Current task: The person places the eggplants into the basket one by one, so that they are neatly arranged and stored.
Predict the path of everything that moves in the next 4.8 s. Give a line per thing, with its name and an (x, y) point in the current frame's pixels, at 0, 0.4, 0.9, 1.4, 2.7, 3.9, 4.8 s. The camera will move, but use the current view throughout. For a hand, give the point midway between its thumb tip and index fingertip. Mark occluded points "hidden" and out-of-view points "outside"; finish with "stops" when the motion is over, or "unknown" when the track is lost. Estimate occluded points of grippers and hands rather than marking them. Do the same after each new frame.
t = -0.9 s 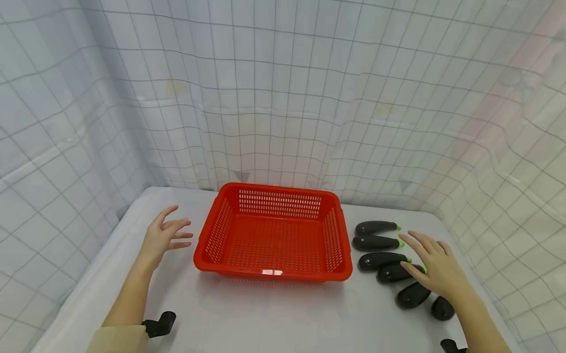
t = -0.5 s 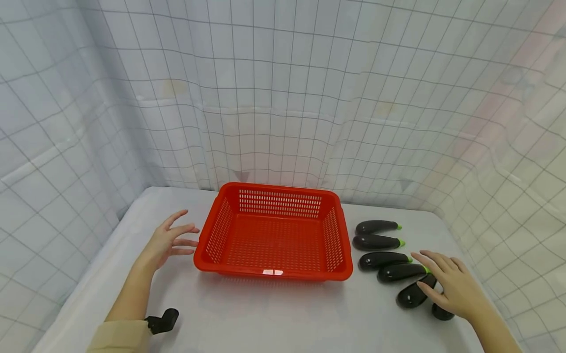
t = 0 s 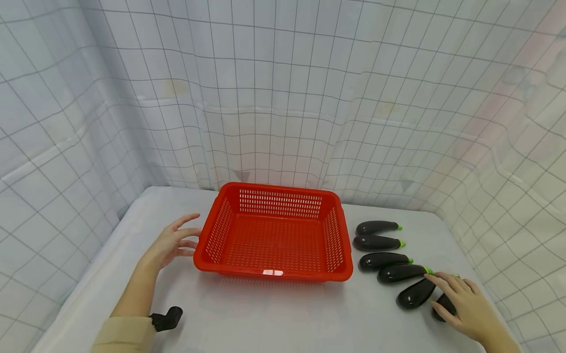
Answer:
dark purple eggplant: (447, 302) (447, 302) (445, 298) (442, 296) (443, 298) (419, 251) (373, 221)
right hand: (417, 289) (424, 297) (430, 302) (425, 304) (422, 303) (402, 256) (358, 230)

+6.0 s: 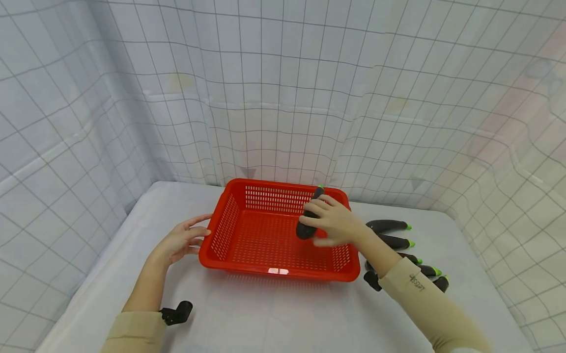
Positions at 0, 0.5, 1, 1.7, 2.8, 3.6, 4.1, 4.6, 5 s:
dark purple eggplant: (310, 215) (296, 223) (287, 216) (258, 221) (244, 229) (241, 235) stops
right hand: (297, 229) (283, 238) (275, 234) (247, 238) (229, 245) (227, 249) (226, 249) (229, 241) (243, 218)

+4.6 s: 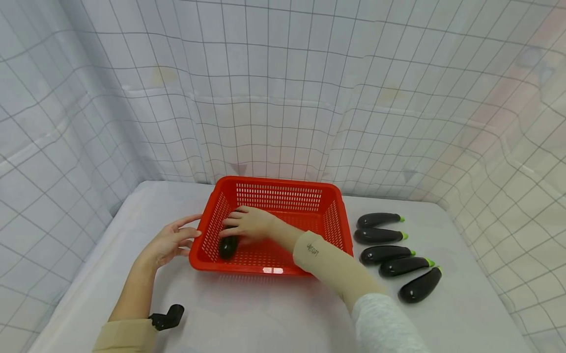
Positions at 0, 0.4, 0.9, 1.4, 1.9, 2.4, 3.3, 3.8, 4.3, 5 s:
right hand: (220, 241) (233, 218) (253, 199) (292, 199) (323, 213) (348, 233) (379, 270) (385, 282) (391, 291) (395, 294)

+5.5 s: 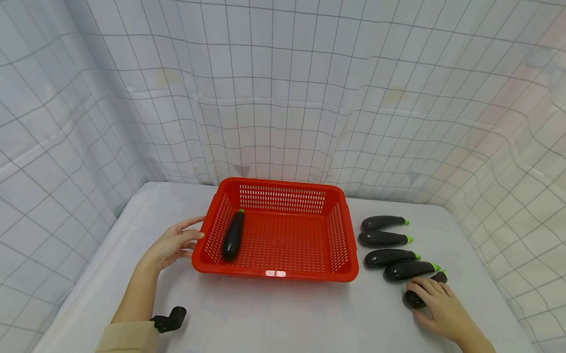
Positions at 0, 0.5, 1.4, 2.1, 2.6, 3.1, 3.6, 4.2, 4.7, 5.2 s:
dark purple eggplant: (424, 291) (424, 291) (417, 271) (399, 242) (376, 225) (345, 218) (322, 216) (299, 222) (284, 227) (272, 233)
right hand: (400, 299) (396, 297) (392, 278) (376, 251) (354, 240) (326, 235) (303, 236) (282, 244) (268, 250) (256, 258)

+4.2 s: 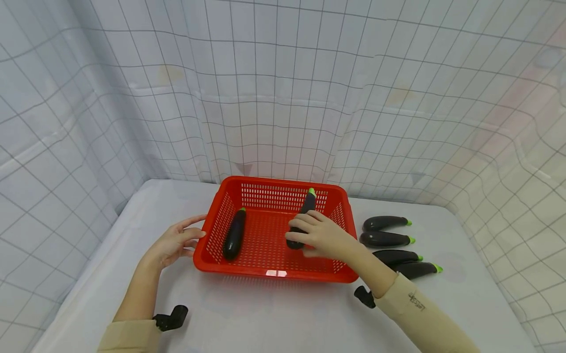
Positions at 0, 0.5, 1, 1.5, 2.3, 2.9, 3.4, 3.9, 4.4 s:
dark purple eggplant: (302, 222) (286, 226) (274, 232) (259, 238) (254, 239) stops
right hand: (284, 244) (270, 250) (257, 258) (244, 261) (239, 257) stops

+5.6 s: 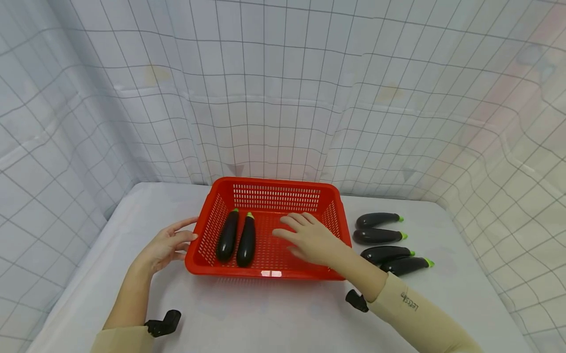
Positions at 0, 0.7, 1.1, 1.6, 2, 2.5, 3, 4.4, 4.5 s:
right hand: (273, 241) (315, 236) (338, 236) (356, 246) (370, 257) (376, 268) (378, 271) stops

